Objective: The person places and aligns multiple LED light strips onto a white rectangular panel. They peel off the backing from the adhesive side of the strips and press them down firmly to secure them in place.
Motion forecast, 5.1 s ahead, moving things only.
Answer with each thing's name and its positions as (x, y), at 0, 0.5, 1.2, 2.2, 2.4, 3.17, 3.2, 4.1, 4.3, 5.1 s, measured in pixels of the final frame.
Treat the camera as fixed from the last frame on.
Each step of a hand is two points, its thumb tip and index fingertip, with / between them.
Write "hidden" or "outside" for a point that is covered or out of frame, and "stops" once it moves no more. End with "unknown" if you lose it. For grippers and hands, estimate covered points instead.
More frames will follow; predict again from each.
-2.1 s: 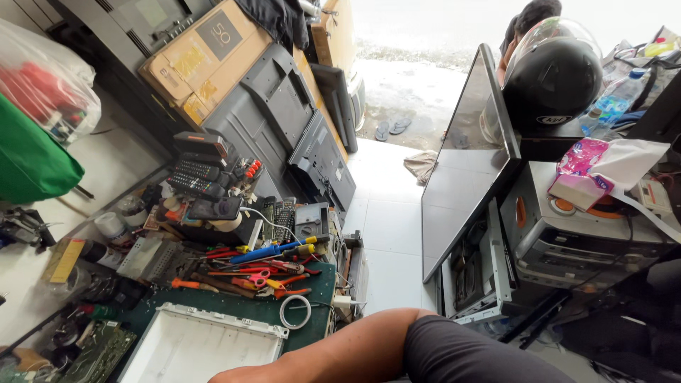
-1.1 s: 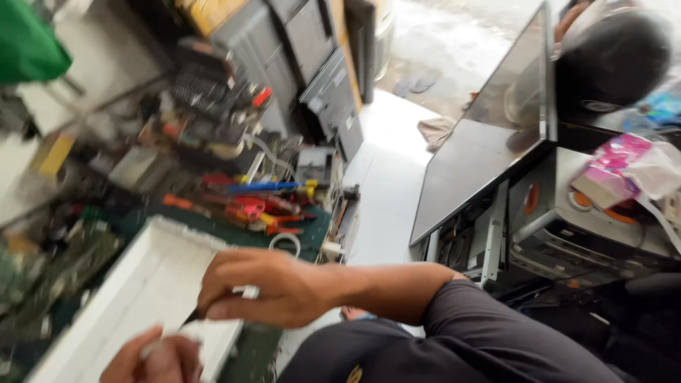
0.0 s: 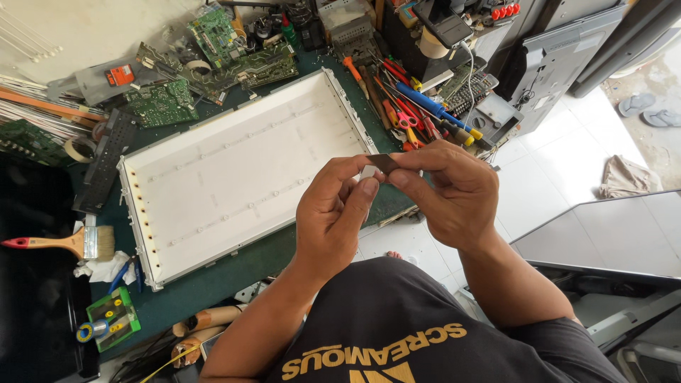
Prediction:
left hand: (367, 185)/(376, 164) (371, 183)/(382, 163) (371, 177)/(381, 153) (367, 173)/(376, 148) (365, 173)/(374, 147) (370, 171)/(379, 144) (370, 172)/(379, 145) (374, 171)/(384, 144) (374, 172)/(385, 146) (370, 177)/(379, 138)
right hand: (393, 171)/(396, 155) (395, 167)/(397, 150) (389, 167)/(392, 155) (395, 172)/(399, 160) (396, 172)/(399, 160) (402, 170)/(406, 160) (402, 170)/(406, 160) (408, 167)/(406, 158) (407, 163)/(404, 158) (384, 178)/(387, 156)

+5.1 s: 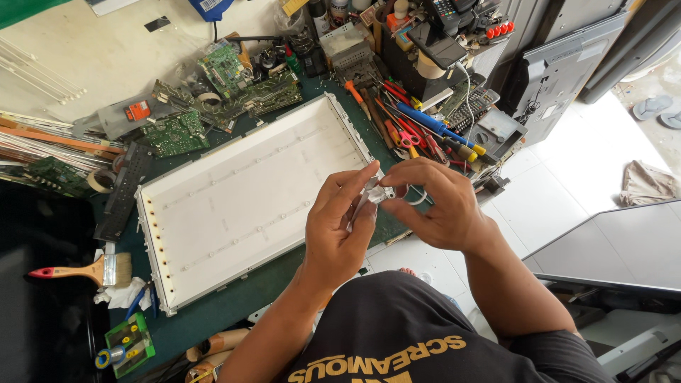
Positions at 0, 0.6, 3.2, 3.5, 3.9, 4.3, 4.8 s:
white LED strip: (364, 198) (338, 207) (183, 318) (188, 295) (187, 306) (193, 242) (219, 207)
small metal cutter blade: (381, 183) hidden (410, 189) stops
white adhesive backing strip: (376, 194) (358, 226) hidden hidden hidden hidden hidden
left hand: (368, 202)/(374, 166) (337, 208)/(338, 181) unknown
right hand: (382, 203)/(384, 181) (366, 228)/(365, 222) (351, 266)/(335, 252) (363, 255)/(352, 244) (350, 258)/(340, 250) (320, 256)/(295, 230) (381, 154)/(379, 154)

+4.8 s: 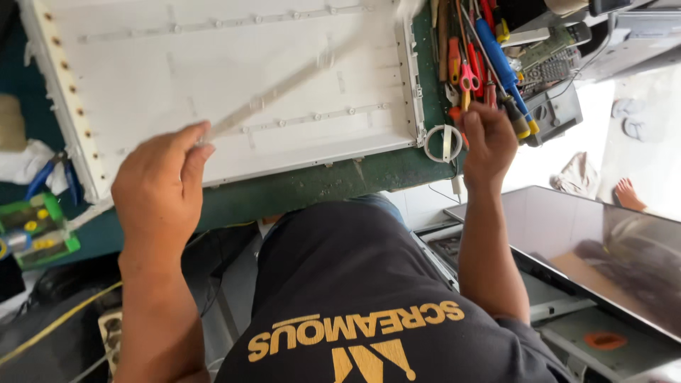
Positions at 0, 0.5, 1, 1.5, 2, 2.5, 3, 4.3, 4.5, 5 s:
white LED strip: (229, 122) (173, 130) (222, 171) (264, 118) (253, 78) (259, 78) (255, 81) (269, 87) (257, 87) (257, 87)
left hand: (201, 144)/(199, 126) (156, 156)/(152, 143) (214, 184)/(208, 166) (272, 122)/(273, 116) (253, 80)/(275, 64) (256, 86)/(268, 74) (258, 84)/(264, 78) (277, 83)/(277, 81) (273, 81)/(274, 83) (256, 93)/(271, 83)
right hand: (469, 113)/(463, 109) (372, 103)/(378, 98) outside/(431, 15) (394, 98)/(392, 80) (394, 63)/(394, 54) (386, 62)/(390, 52) (378, 63)/(384, 54) (393, 68)/(398, 59) (388, 70)/(393, 62) (383, 72)/(386, 66)

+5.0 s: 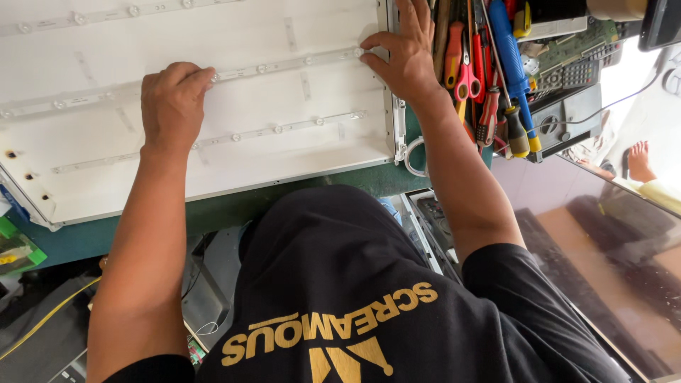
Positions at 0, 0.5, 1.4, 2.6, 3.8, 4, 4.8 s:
right hand: (361, 53)/(365, 46) (362, 51)/(365, 44) (363, 51)/(365, 44) (382, 41)/(379, 37) stops

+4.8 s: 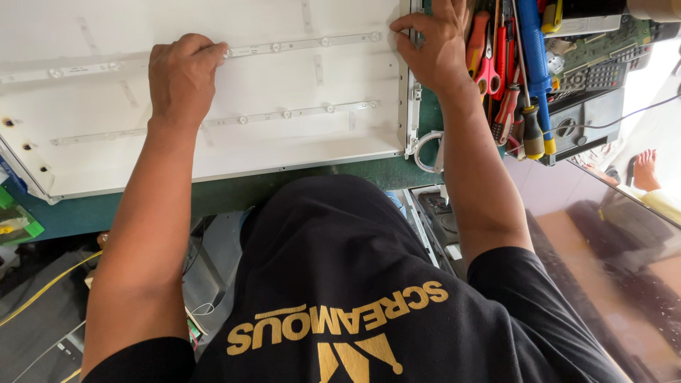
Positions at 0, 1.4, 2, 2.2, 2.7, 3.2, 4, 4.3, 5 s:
white LED strip: (202, 56) (191, 57) (190, 50) (191, 52) (199, 50) (188, 47) (169, 52) (169, 53) (167, 58)
left hand: (202, 59)/(226, 49) (219, 58)/(227, 44) (226, 55)/(221, 54) (221, 56)/(225, 60) (226, 55)/(227, 47) (215, 55)/(216, 43) (169, 63)/(163, 49) (152, 59)/(148, 49) outside
right hand: (398, 30)/(395, 26) (288, 56)/(284, 36) (234, 55)/(228, 44) (236, 54)/(234, 47) (239, 52)/(238, 50) (237, 48)/(235, 45) (232, 47)/(230, 45) (236, 45)/(233, 46) (216, 52)/(215, 46)

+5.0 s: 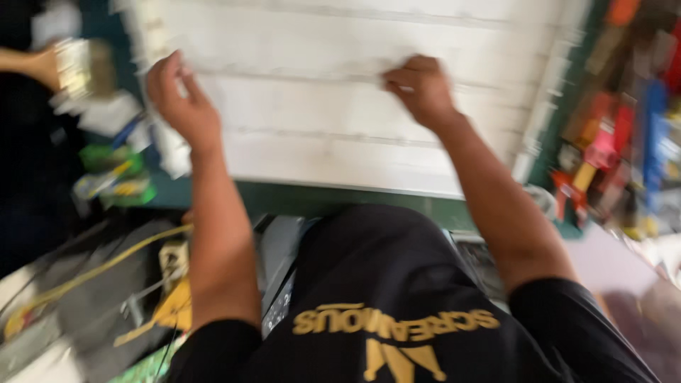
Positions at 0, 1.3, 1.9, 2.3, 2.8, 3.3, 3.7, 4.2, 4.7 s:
left hand: (184, 68)/(184, 53) (203, 63)/(205, 53) (203, 64)/(201, 59) (198, 58)/(196, 57) (202, 61)/(204, 60) (203, 62)/(204, 58) (206, 63)/(206, 59) (207, 59)/(208, 60) (211, 58)/(211, 56)
right hand: (383, 81)/(385, 77) (402, 90)/(403, 85) (401, 87)/(401, 83) (402, 87)/(403, 84) (402, 90)/(403, 87) (401, 90)/(401, 86) (401, 91)/(402, 87) (401, 90)/(403, 86) (405, 88)/(406, 82)

